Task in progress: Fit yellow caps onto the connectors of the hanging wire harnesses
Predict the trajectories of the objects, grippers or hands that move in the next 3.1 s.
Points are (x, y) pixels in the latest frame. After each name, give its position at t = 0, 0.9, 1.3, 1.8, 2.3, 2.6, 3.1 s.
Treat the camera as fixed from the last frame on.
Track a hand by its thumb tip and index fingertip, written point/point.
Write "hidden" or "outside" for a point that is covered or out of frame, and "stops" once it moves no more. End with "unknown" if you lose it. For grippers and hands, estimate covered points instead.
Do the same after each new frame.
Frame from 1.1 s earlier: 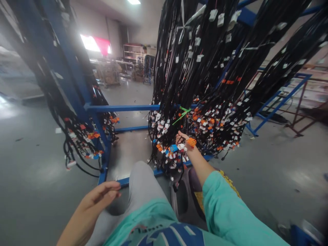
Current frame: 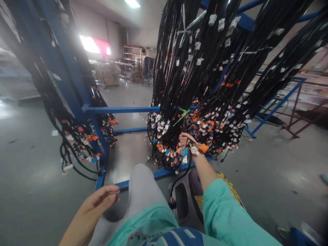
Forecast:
black wire harness with red, blue, orange and white connectors: hidden hidden hidden (175, 150) (181, 159) (179, 156) (174, 153)
black wire harness with orange connector: (194, 148) (172, 153) (163, 146) (163, 148) (160, 150) (161, 149) hidden
left hand: (117, 193)/(118, 189) (181, 145)/(176, 142) (172, 143)/(172, 138) (171, 144)/(172, 140) (169, 144)/(170, 142) (165, 141)/(167, 136) (174, 130)/(176, 134)

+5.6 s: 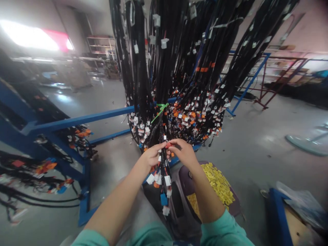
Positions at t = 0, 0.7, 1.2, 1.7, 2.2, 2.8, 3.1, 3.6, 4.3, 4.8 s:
black wire harness with red, blue, orange and white connectors: (163, 164) (172, 159) (173, 160) (170, 161) (169, 163) (168, 164) (168, 165) (165, 168) (164, 167) (163, 165)
small yellow cap: hidden hidden hidden hidden hidden hidden hidden (193, 162) (174, 147) (170, 146)
left hand: (166, 144)/(168, 146) (172, 141)/(176, 141) (172, 139)/(176, 140) (171, 140)/(173, 141) (170, 141)/(171, 143) (169, 142)/(171, 144) (169, 143)/(171, 145) (166, 145)/(168, 147) stops
right hand: (170, 147)/(168, 144) (241, 201)/(238, 203) (229, 207)/(229, 208) (217, 194)/(213, 192) (206, 195)/(204, 196) (208, 193)/(205, 195) (211, 190)/(210, 190) (195, 163)/(194, 160) (176, 148)/(176, 146) (172, 146)/(171, 147)

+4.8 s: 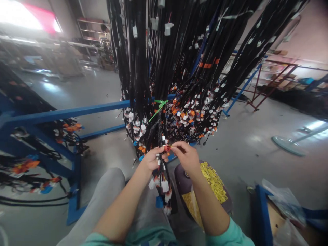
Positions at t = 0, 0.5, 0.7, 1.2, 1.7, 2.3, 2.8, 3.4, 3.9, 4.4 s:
black wire harness with red, blue, orange and white connectors: (161, 167) (160, 167) (160, 167) (159, 167) (164, 167) (169, 167) (172, 166) (168, 172) (165, 182) (167, 174)
left hand: (167, 147)/(167, 149) (166, 148)/(167, 148) (166, 149)/(167, 148) (166, 151)/(167, 152) (162, 144)/(170, 144) (161, 141)/(168, 145) (165, 151)/(172, 156) (170, 169)/(174, 174) (172, 172)/(171, 174) (170, 173)/(170, 173)
right hand: (172, 148)/(171, 148) (168, 149)/(168, 151) (168, 150)/(169, 151) (166, 151)/(169, 151) (174, 147)/(177, 148) (171, 164)/(172, 158) (171, 163)/(171, 157) (171, 161)/(173, 154) (170, 192)/(170, 177) (174, 183)/(170, 173)

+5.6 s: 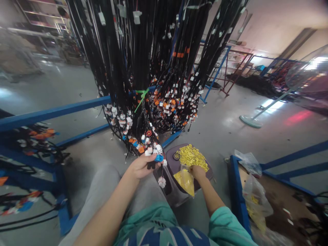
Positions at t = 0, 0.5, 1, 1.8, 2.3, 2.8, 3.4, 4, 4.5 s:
small yellow cap: hidden hidden hidden hidden (168, 156) (161, 161) (159, 162) hidden hidden
right hand: (192, 171)/(191, 173) (189, 172)/(188, 173) (188, 173)/(187, 172) (189, 166)/(190, 168) (170, 157)/(169, 155) (161, 160)/(162, 159) (161, 163)/(159, 165) (159, 165)/(161, 161) (157, 166)/(164, 165)

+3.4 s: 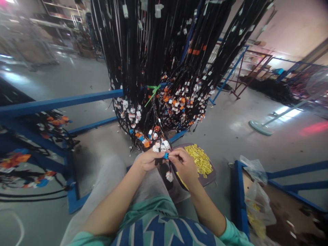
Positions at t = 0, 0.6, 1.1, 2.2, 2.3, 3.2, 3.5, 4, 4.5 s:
black wire harness with red, blue, orange and white connectors: (163, 151) (164, 152) (164, 152) (161, 150) (159, 151) (159, 154) (159, 152) (144, 142) (140, 141)
left hand: (166, 154)/(166, 153) (167, 156)/(168, 151) (170, 156)/(169, 152) (162, 148)/(167, 150) (163, 149)/(167, 150) (160, 147)/(161, 151) (162, 147)/(163, 148) (143, 136)/(145, 139) (141, 134)/(140, 139)
right hand: (170, 156)/(169, 157) (169, 158)/(170, 155) (167, 158)/(173, 158) (165, 157)/(165, 152) (159, 159)/(162, 150) (166, 149)/(168, 146) (161, 153)/(163, 148) (194, 170)/(193, 173) (192, 172)/(190, 174)

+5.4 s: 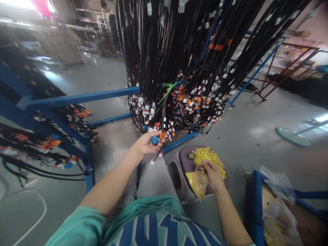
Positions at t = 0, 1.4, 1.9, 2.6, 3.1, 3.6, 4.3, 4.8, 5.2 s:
black wire harness with red, blue, orange and white connectors: (159, 140) (169, 146) (170, 146) (171, 145) (172, 146) (167, 136) (160, 137) (160, 139) (162, 142)
small yellow cap: (203, 163) (180, 149) (178, 144) hidden hidden hidden hidden hidden hidden
left hand: (161, 132)/(162, 136) (172, 139)/(173, 143) (173, 139)/(174, 143) (175, 139)/(174, 142) (175, 139)/(174, 143) (168, 127)/(170, 132) (155, 127)/(162, 131) (151, 135)/(155, 141) (152, 142)/(157, 145)
right hand: (202, 162)/(201, 164) (179, 149)/(182, 149) (179, 145)/(178, 145) (176, 145)/(179, 142) (175, 144)/(178, 143) (166, 135)/(165, 135) (165, 132)/(164, 133) (172, 130)/(170, 130) (175, 129)/(171, 130)

